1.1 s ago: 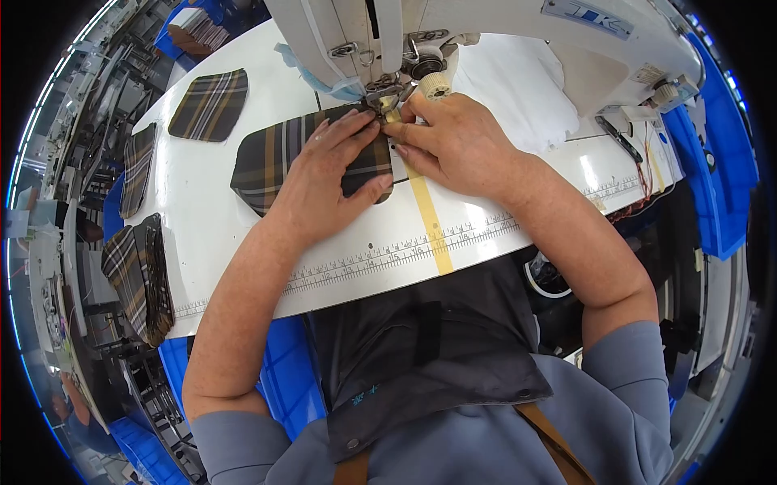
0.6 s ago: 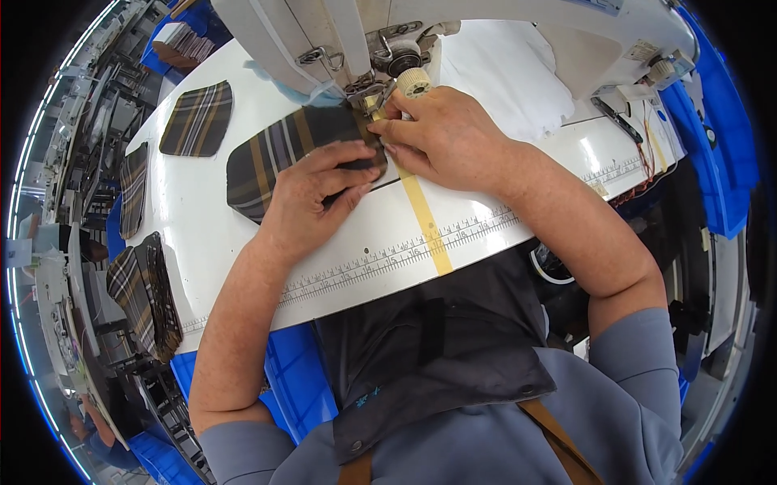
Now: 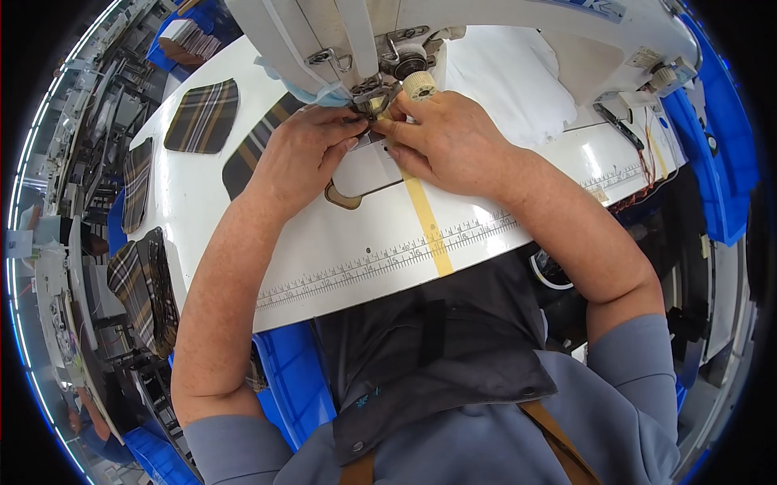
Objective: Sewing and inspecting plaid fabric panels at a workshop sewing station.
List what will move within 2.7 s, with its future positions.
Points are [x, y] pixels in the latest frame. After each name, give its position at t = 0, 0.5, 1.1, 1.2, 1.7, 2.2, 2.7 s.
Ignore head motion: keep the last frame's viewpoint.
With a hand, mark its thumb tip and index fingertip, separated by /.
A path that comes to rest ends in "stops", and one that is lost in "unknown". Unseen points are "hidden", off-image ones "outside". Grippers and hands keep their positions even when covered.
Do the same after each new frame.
brown plaid fabric panel: [288, 142] [317, 188] [341, 198] [340, 194] [323, 153] [303, 122] [283, 123]
left hand: [349, 143]/[360, 123] [369, 163]/[362, 128] [404, 233]/[358, 142] [405, 240]/[363, 149] [377, 210]/[370, 177] [352, 154]/[363, 139] [357, 144]/[361, 125]
right hand: [400, 148]/[390, 133] [399, 148]/[389, 133] [393, 176]/[385, 134] [394, 178]/[384, 135] [393, 176]/[382, 136] [394, 167]/[390, 138] [394, 165]/[391, 137]

